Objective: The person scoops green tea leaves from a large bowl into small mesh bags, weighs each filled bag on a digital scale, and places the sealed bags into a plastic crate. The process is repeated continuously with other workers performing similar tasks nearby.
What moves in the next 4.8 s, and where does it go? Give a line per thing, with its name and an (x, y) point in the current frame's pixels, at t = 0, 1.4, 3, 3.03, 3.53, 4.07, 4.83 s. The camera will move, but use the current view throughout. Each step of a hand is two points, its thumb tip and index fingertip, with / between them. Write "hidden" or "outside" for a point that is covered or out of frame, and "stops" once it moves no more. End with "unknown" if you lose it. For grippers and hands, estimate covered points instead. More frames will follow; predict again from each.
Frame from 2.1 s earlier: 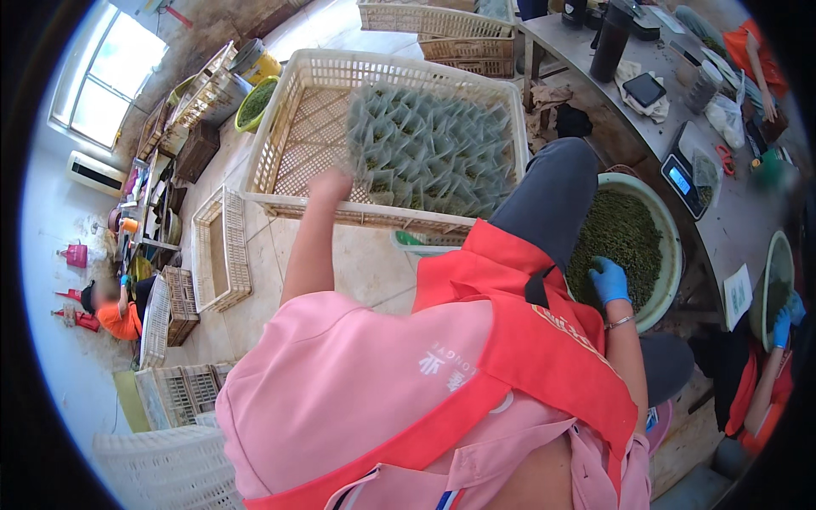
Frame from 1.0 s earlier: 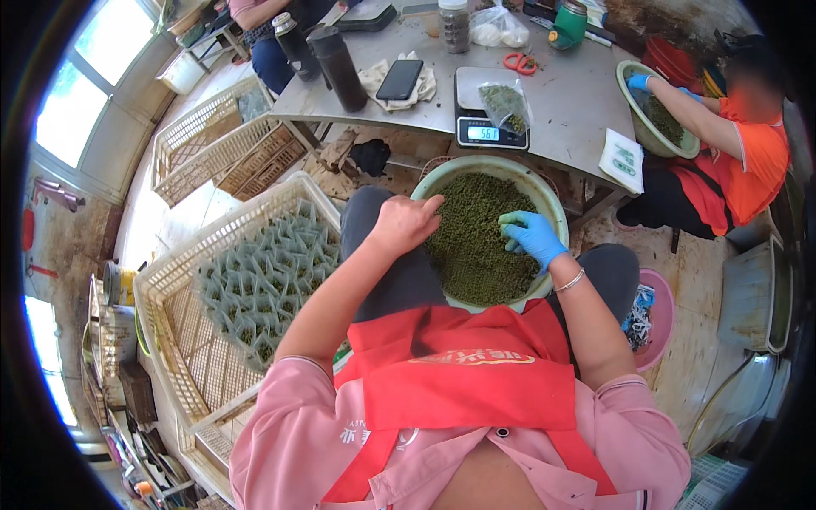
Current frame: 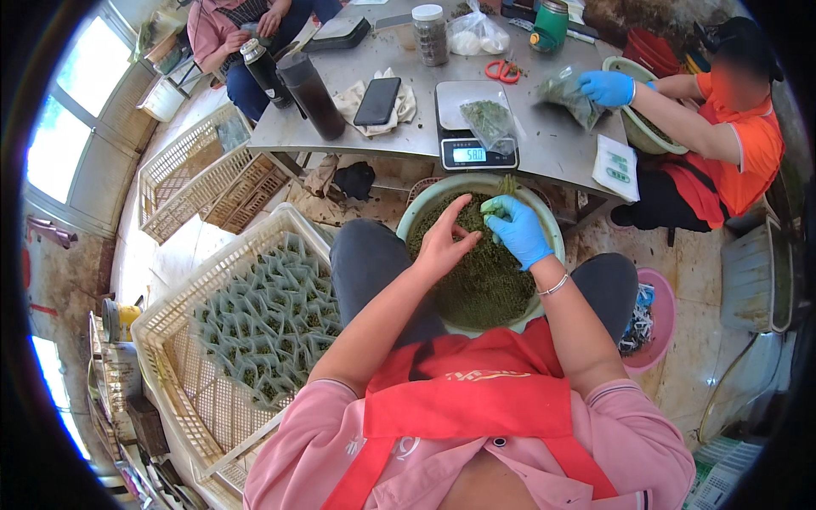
left hand: (478, 235)/(468, 201) (464, 228)/(465, 225) (466, 226)/(468, 220) (466, 225)/(469, 220) (455, 215)/(457, 212) (454, 220)/(455, 216) (450, 215)/(451, 211)
right hand: (488, 218)/(486, 210) (515, 204)/(515, 197) (504, 119)/(522, 102) (504, 119)/(520, 104) (461, 304)/(459, 301) (490, 270)/(486, 264) (486, 247)/(491, 236)

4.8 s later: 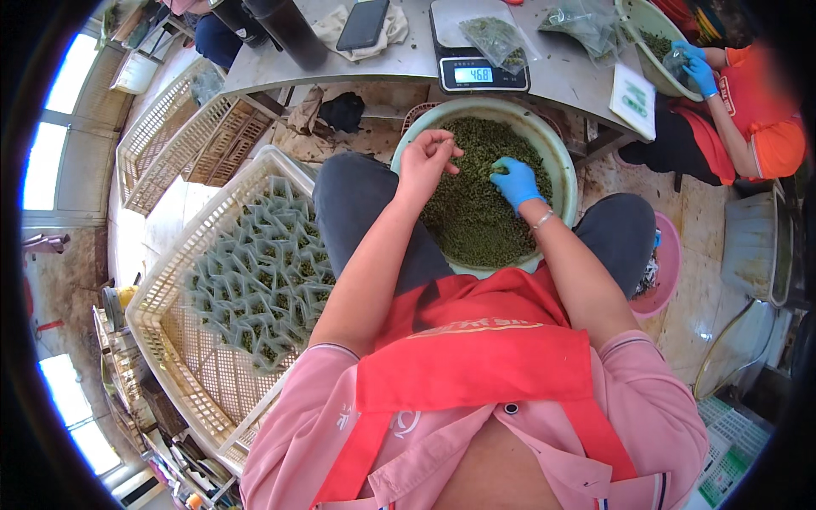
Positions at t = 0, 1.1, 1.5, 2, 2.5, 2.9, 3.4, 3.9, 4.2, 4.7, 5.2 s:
left hand: (450, 142)/(451, 137) (472, 175)/(475, 170) (473, 181)/(477, 176) (474, 182)/(476, 176) (468, 165)/(473, 160) (449, 135)/(453, 129) (472, 160)/(474, 142) (462, 130)/(467, 98) (453, 176)/(473, 156) (413, 141)/(417, 131) (403, 104)/(400, 95)
right hand: (490, 177)/(495, 165) (525, 70)/(527, 61) (507, 75)/(514, 63) (522, 69)/(524, 60) (513, 104)/(509, 86) (516, 86)/(506, 66) (511, 161)/(501, 159) (518, 137)/(508, 128) (466, 241)/(461, 234) (506, 164)/(503, 157) (502, 165)/(498, 159)

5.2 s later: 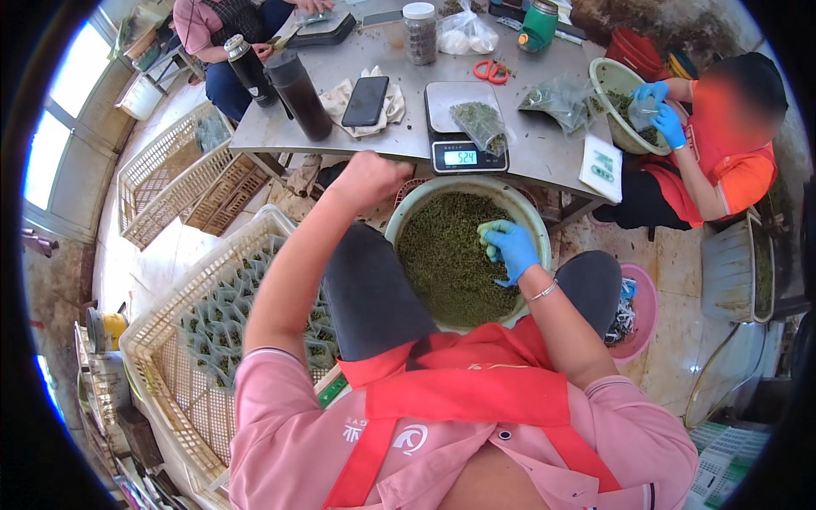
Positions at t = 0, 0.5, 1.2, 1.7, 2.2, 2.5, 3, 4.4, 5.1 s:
small clear bag of green leaves: (478, 125) (482, 126) (423, 155) (423, 155) (420, 159) (402, 157) (371, 171) (247, 397) hidden
small clear bag of green leaves: hidden hidden hidden hidden (542, 97) (542, 97) (487, 101) (472, 115) (466, 121)
left hand: (400, 183)/(398, 175) (408, 164)/(404, 156) (423, 172)/(402, 151) (415, 179)/(405, 146) (414, 181)/(405, 147) (418, 163)/(391, 145) (349, 170)/(343, 166) (237, 395)/(235, 400) (278, 282)/(267, 260)
right hand: (485, 237)/(481, 232) (505, 175)/(503, 155) (424, 166)/(415, 158) (420, 173)/(416, 168) (421, 175)/(412, 154) (534, 112)/(536, 94) (488, 116)/(491, 94) (464, 300)/(460, 296) (477, 157)/(474, 127)

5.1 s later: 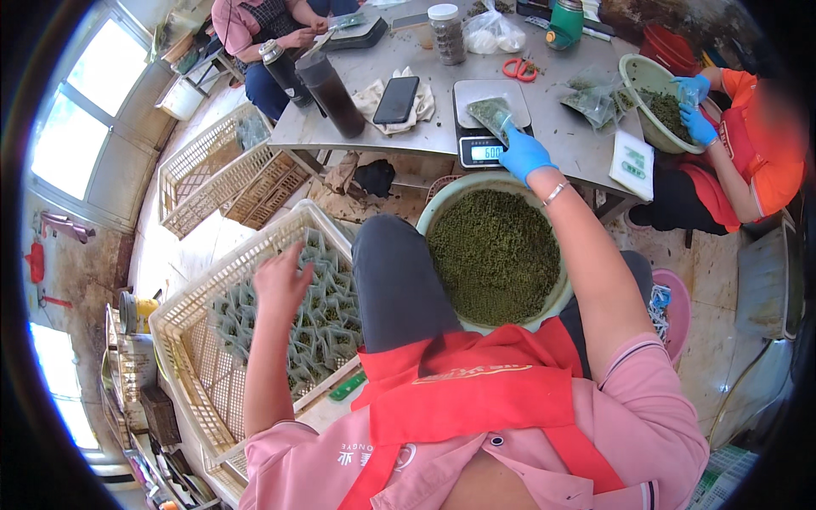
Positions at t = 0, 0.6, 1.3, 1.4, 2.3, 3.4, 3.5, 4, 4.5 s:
small clear bag of green leaves: (492, 117) (495, 118) (494, 119) (494, 119) (495, 121) (495, 121) (493, 121) (441, 140) (456, 148)
left hand: (306, 268)/(296, 248) (450, 191)/(446, 184) (435, 179)/(430, 173) (436, 179)/(431, 173) (438, 179)/(435, 174) (439, 173)/(435, 168) (440, 167)/(435, 160) (443, 160)/(425, 138) (445, 170)/(440, 143)
right hand: (504, 153)/(501, 123) (506, 218)/(504, 219) (511, 162)/(511, 136) (511, 160)/(513, 143) (504, 234)/(501, 231) (513, 196)/(510, 179) (515, 172)/(511, 152) (452, 150)/(448, 144) (452, 170)/(449, 168)

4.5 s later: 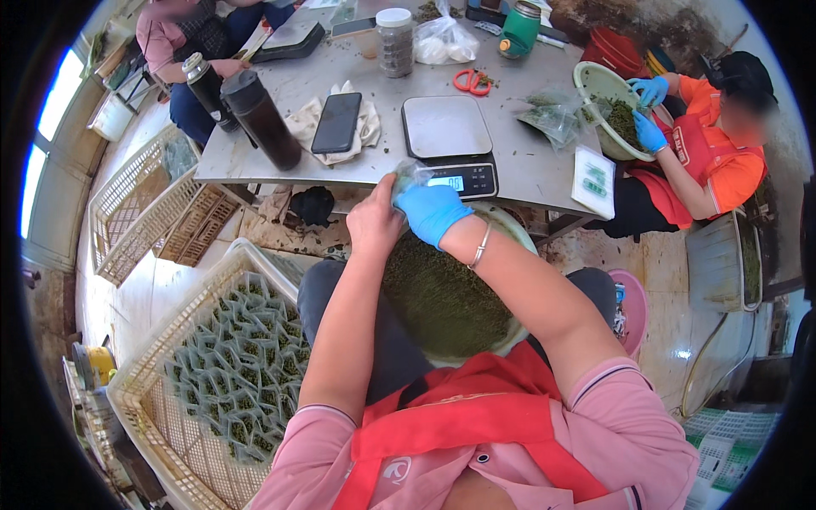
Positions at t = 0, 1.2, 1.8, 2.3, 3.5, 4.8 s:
small clear bag of green leaves: (408, 177) (202, 386) (247, 463) stops
small clear bag of green leaves: (548, 117) (548, 117) (548, 117) (548, 117) (548, 117) (405, 177)
left hand: (398, 205)/(390, 173) (204, 377)/(197, 365) (254, 453)/(243, 453) (282, 364)/(259, 344) (468, 293)/(467, 290) (395, 201)/(384, 176)
right hand: (407, 207)/(402, 203) (483, 223)/(475, 205) (450, 329)/(446, 317) (459, 320)/(458, 316) (476, 258)/(474, 253) (412, 196)/(406, 191)

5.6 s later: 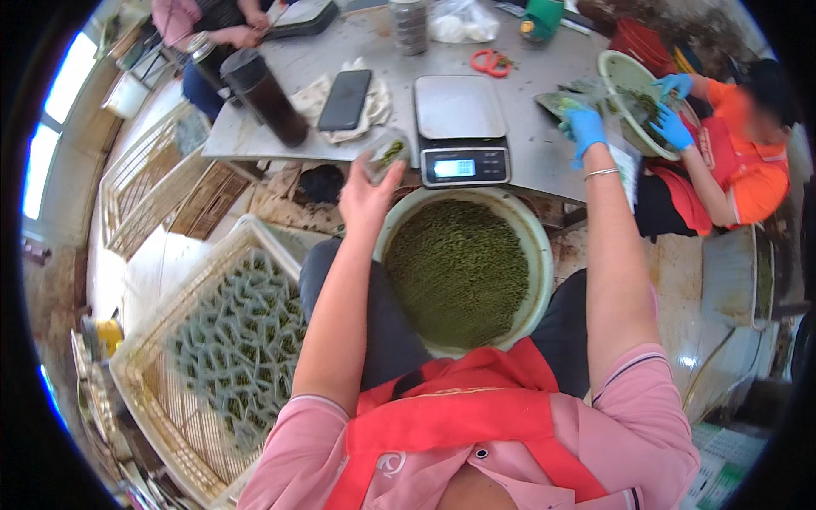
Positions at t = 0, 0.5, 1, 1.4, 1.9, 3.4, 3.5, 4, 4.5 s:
small clear bag of green leaves: (384, 154) (242, 248) (203, 417) hidden hidden hidden hidden hidden hidden
small clear bag of green leaves: (565, 108) (444, 128) stops
left hand: (398, 166)/(369, 156) (246, 267)/(243, 250) (208, 413)/(204, 411) (190, 398)/(174, 392) (350, 252)/(346, 232) (402, 240)/(399, 228) stops
right hand: (564, 107)/(563, 100) (476, 156)/(468, 133) (452, 260)/(440, 250) (450, 316)/(448, 305) (460, 298)/(464, 293) (497, 176)/(490, 164) (495, 175)/(493, 163) (479, 205)/(480, 203) (473, 170)/(471, 166)

